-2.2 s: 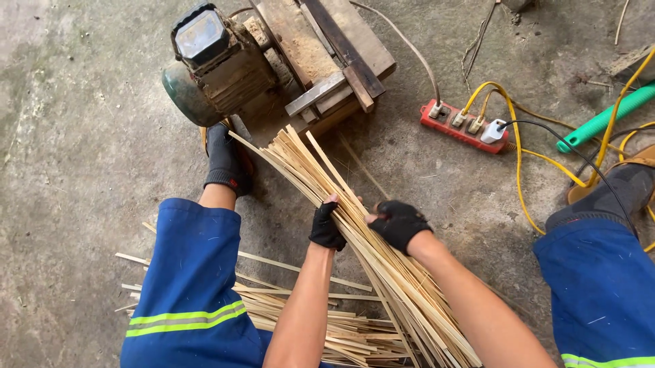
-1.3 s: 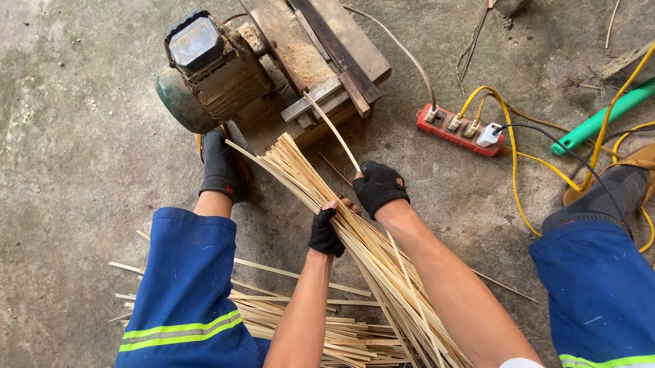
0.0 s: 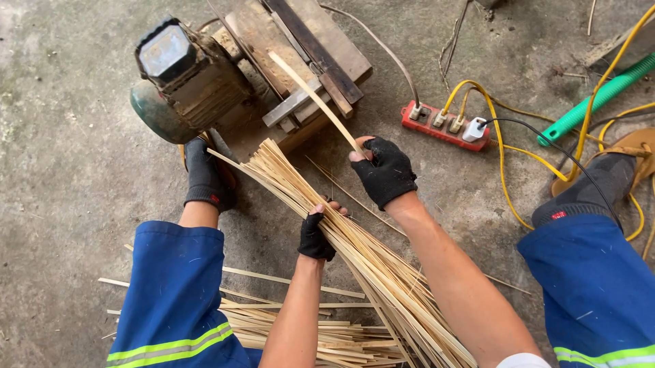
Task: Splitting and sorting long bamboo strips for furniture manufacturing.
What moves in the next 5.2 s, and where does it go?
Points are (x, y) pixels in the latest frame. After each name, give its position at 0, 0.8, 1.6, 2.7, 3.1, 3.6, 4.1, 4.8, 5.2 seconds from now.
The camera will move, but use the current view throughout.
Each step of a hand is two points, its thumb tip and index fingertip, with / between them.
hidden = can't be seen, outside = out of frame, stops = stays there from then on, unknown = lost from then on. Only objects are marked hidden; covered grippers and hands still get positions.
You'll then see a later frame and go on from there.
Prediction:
bundle of bamboo strips: (350, 243) (350, 237) (342, 233) (341, 236) (344, 236) (347, 243) (355, 249) stops
thin bamboo strip: (384, 184) (429, 159) (440, 160) (422, 178) (433, 187) (385, 210) (413, 187) (415, 174) (394, 190)
right hand: (354, 157)/(357, 147) (409, 154)/(410, 137) (433, 133)/(424, 115) (414, 144)/(407, 118) (438, 140)/(434, 133) (367, 170)/(363, 168) (363, 151)/(359, 145) (365, 155)/(365, 151) (354, 149)/(359, 139)

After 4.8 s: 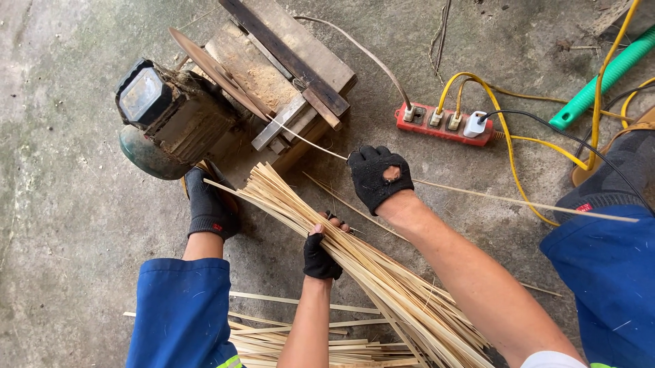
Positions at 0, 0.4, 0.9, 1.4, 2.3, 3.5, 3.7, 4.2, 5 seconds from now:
thin bamboo strip: (414, 182) (392, 204) (388, 208) (421, 193) (419, 211) (427, 207) stops
thin bamboo strip: hidden hidden hidden hidden hidden (388, 228) (401, 223) (403, 208) (406, 246)
right hand: (358, 170)/(358, 165) (344, 166)/(348, 155) (351, 172)/(353, 178) (361, 174)/(363, 174) (364, 187)/(363, 183) (357, 190)/(358, 189) (356, 180)/(358, 177) (323, 163)/(325, 162) (350, 238)/(356, 236)

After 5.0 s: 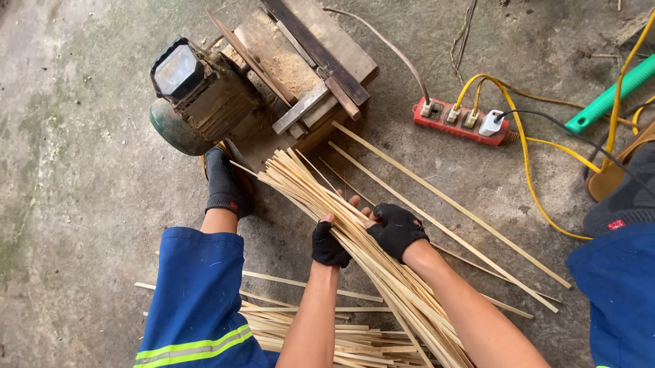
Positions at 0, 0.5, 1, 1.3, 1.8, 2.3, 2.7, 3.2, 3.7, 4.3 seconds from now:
thin bamboo strip: (394, 240) (392, 235) (409, 215) (387, 203) (360, 197) (416, 216) stops
thin bamboo strip: hidden hidden hidden hidden hidden hidden (390, 234) (419, 196) (417, 182) (378, 205)
left hand: (333, 216)/(340, 192) (333, 215)/(345, 199) (336, 215)/(347, 200) (338, 215)/(347, 203) (340, 215)/(350, 206) (341, 214)/(359, 204) (339, 215)/(354, 199) (339, 217)/(350, 201) stops
right hand: (365, 225)/(371, 224) (381, 217)/(384, 218) (391, 188)/(392, 186) (356, 170)/(360, 170) (331, 162)/(335, 163) (378, 209)/(386, 205) (374, 223)/(381, 228) (381, 173)/(380, 169) (388, 152)/(385, 144) (357, 171)/(358, 173)

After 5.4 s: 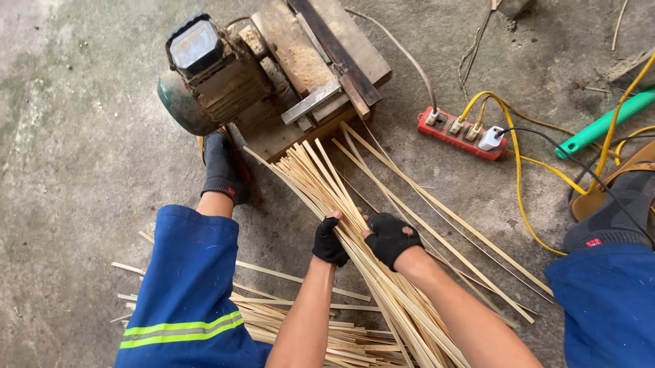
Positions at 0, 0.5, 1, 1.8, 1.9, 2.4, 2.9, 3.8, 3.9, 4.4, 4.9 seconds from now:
thin bamboo strip: (377, 243) (383, 203) (382, 205) (400, 209) (419, 210) hidden hidden hidden hidden hidden hidden
thin bamboo strip: hidden hidden hidden hidden hidden hidden hidden (357, 223) (364, 221) (367, 201) (358, 190)
right hand: (367, 230)/(371, 232) (364, 186)/(367, 179) (361, 171)/(365, 174) (387, 184)/(391, 182) (390, 196)/(394, 191) (362, 233)/(368, 220) (364, 231)/(364, 220) (361, 214)/(364, 215) (366, 205)/(368, 201) (361, 172)/(362, 183) (339, 155)/(343, 161)

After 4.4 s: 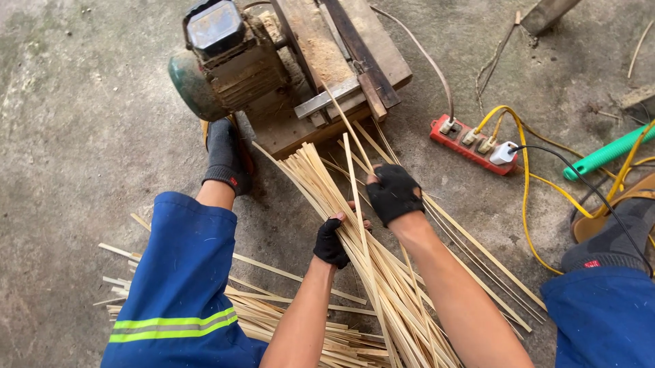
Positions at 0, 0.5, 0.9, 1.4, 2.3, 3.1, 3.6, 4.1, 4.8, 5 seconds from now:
thin bamboo strip: (387, 204) (374, 197) (412, 198) (440, 199) stops
thin bamboo strip: (365, 247) (365, 245) (369, 244) (391, 216) (380, 207) hidden hidden hidden hidden hidden
thin bamboo strip: hidden hidden hidden hidden hidden (382, 245) (391, 229) (406, 179) (387, 202) (383, 199)
right hand: (373, 173)/(373, 185) (352, 154)/(354, 160) (387, 182)/(386, 179) (387, 202)/(386, 204) (351, 153)/(355, 162) (373, 230)/(376, 231) (379, 216)/(380, 223) (388, 153)/(391, 141) (364, 164)/(366, 168) (351, 145)/(354, 155)

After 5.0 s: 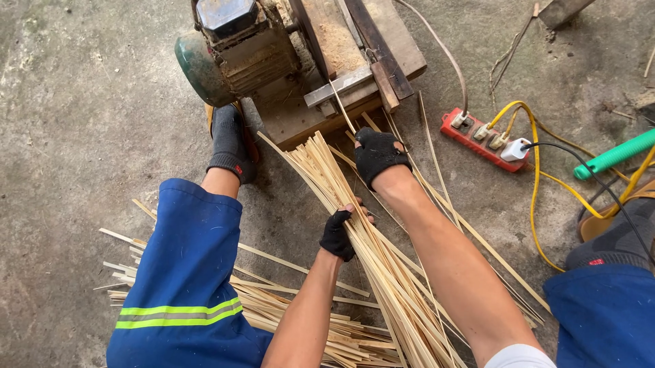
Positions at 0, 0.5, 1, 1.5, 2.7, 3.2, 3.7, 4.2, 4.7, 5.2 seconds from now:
thin bamboo strip: hidden hidden (409, 210) (393, 203) hidden hidden hidden hidden hidden hidden
thin bamboo strip: hidden hidden hidden hidden (414, 210) (393, 201) (410, 208) hidden hidden hidden
thin bamboo strip: hidden hidden hidden hidden hidden hidden hidden (385, 243) (392, 213) (404, 199)
left hand: (352, 208)/(359, 201) (357, 207)/(371, 204) (355, 209)/(362, 205) (355, 208)/(363, 203) (355, 209)/(362, 202) (357, 207)/(363, 201) (360, 206)/(372, 203) (357, 207)/(372, 205) (356, 205)/(364, 198) (357, 204)/(364, 197)
right hand: (360, 141)/(361, 152) (374, 236)/(381, 227) (397, 185)/(398, 187) (372, 165)/(376, 174) (398, 177)/(400, 183) (372, 162)/(375, 168) (390, 189)/(392, 186) (376, 223)/(380, 223) (385, 199)/(386, 202) (381, 155)/(388, 159)

